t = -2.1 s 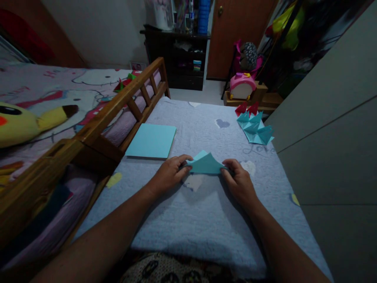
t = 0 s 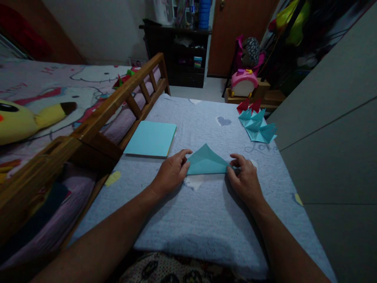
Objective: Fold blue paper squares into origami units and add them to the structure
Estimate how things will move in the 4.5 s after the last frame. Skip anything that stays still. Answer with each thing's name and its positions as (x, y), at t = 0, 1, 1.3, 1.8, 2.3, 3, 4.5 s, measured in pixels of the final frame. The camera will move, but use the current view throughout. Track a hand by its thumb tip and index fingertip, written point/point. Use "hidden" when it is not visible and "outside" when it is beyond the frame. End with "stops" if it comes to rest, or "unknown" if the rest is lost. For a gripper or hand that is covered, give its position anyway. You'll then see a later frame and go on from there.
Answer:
left hand: (188, 163)/(193, 153) (194, 170)/(199, 169) (194, 170)/(201, 161) (191, 168)/(199, 164) (192, 167)/(199, 162) stops
right hand: (229, 168)/(229, 157) (220, 171)/(221, 168) (222, 169)/(219, 169) (219, 170)/(214, 165) (218, 171)/(214, 165) (218, 172)/(213, 165) (217, 175)/(209, 166)

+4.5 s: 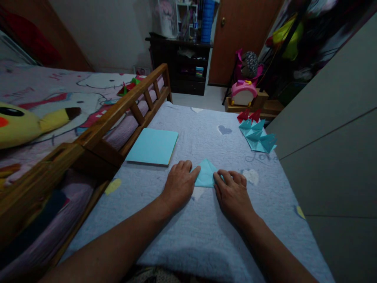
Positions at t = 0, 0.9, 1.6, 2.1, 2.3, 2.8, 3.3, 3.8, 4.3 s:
left hand: (195, 175)/(199, 171) (186, 171)/(190, 169) (197, 213)/(197, 190) (174, 206)/(178, 192) (169, 199)/(170, 199) (194, 202)/(198, 188) (191, 201)/(195, 188) stops
right hand: (218, 185)/(210, 175) (209, 193)/(203, 182) (209, 193)/(203, 181) (209, 193)/(203, 181) (209, 193)/(204, 181) (203, 201)/(199, 184) (211, 203)/(207, 186) (233, 204)/(229, 189) (244, 202)/(239, 193)

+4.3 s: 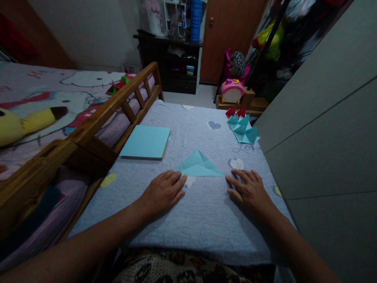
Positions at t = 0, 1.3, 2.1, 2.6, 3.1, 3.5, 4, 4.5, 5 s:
blue origami paper sheet: (198, 166) (197, 166) (206, 153) (198, 166) (195, 168) (195, 168) (198, 168) stops
left hand: (182, 189)/(187, 178) (178, 178)/(181, 166) (188, 167)/(186, 166) (188, 166)/(183, 145) (186, 166)/(183, 151) (188, 170)/(189, 153) (187, 165)/(189, 159) (185, 164)/(187, 158) (188, 168)/(189, 153)
right hand: (231, 187)/(227, 180) (216, 175)/(214, 165) (223, 166)/(226, 152) (218, 166)/(221, 153) (204, 174)/(198, 168) (202, 177)/(197, 170) (217, 167)/(215, 158) (220, 171)/(217, 161) (214, 171)/(211, 165)

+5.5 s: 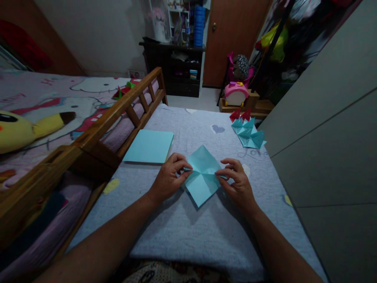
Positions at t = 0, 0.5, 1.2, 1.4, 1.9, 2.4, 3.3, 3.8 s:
blue origami paper sheet: (202, 175) (202, 182) (206, 186) (206, 186) (206, 191) (206, 192) (195, 181) (194, 180)
left hand: (190, 171)/(192, 171) (195, 175)/(197, 174) (203, 180)/(206, 181) (204, 181)/(206, 183) (205, 183)/(202, 185) (205, 185)/(202, 187) (196, 175)/(191, 178) (195, 174)/(188, 178)
right hand: (219, 176)/(216, 175) (216, 180)/(212, 179) (214, 182)/(213, 185) (213, 181)/(212, 184) (212, 182)/(210, 186) (211, 183)/(210, 187) (218, 191)/(209, 176) (203, 185)/(202, 180)

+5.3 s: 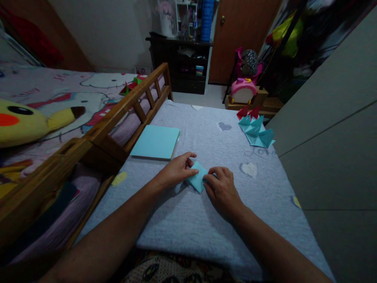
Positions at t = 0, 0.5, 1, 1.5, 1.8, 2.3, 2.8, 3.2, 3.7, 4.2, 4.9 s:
left hand: (198, 171)/(198, 158) (191, 173)/(198, 160) (184, 189)/(190, 187) (185, 190)/(192, 180) (189, 199)/(198, 191) (186, 200)/(190, 180) (195, 211)/(201, 191) (195, 214)/(201, 191) (193, 210)/(200, 194) stops
right hand: (206, 183)/(202, 181) (202, 187)/(198, 184) (202, 187)/(197, 184) (202, 188)/(198, 182) (202, 187)/(198, 181) (202, 188)/(198, 181) (202, 188)/(198, 182) (203, 186)/(198, 174) (208, 179)/(203, 166) (209, 203)/(203, 184) (202, 203)/(198, 191)

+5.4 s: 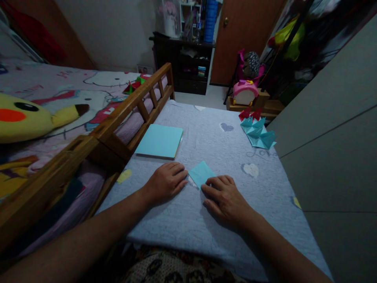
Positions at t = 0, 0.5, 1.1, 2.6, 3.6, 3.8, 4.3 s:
blue origami paper sheet: (201, 174) (200, 172) (202, 173) (204, 167) (200, 162) stops
left hand: (187, 181)/(189, 175) (194, 208)/(200, 190) (193, 206)/(202, 190) (204, 176)/(202, 168) (201, 169)/(195, 173) stops
right hand: (204, 200)/(200, 190) (208, 191)/(201, 184) (211, 170)/(207, 160) (216, 172)/(218, 167) (219, 171)/(214, 162) (219, 172)/(216, 162) (219, 172)/(214, 165)

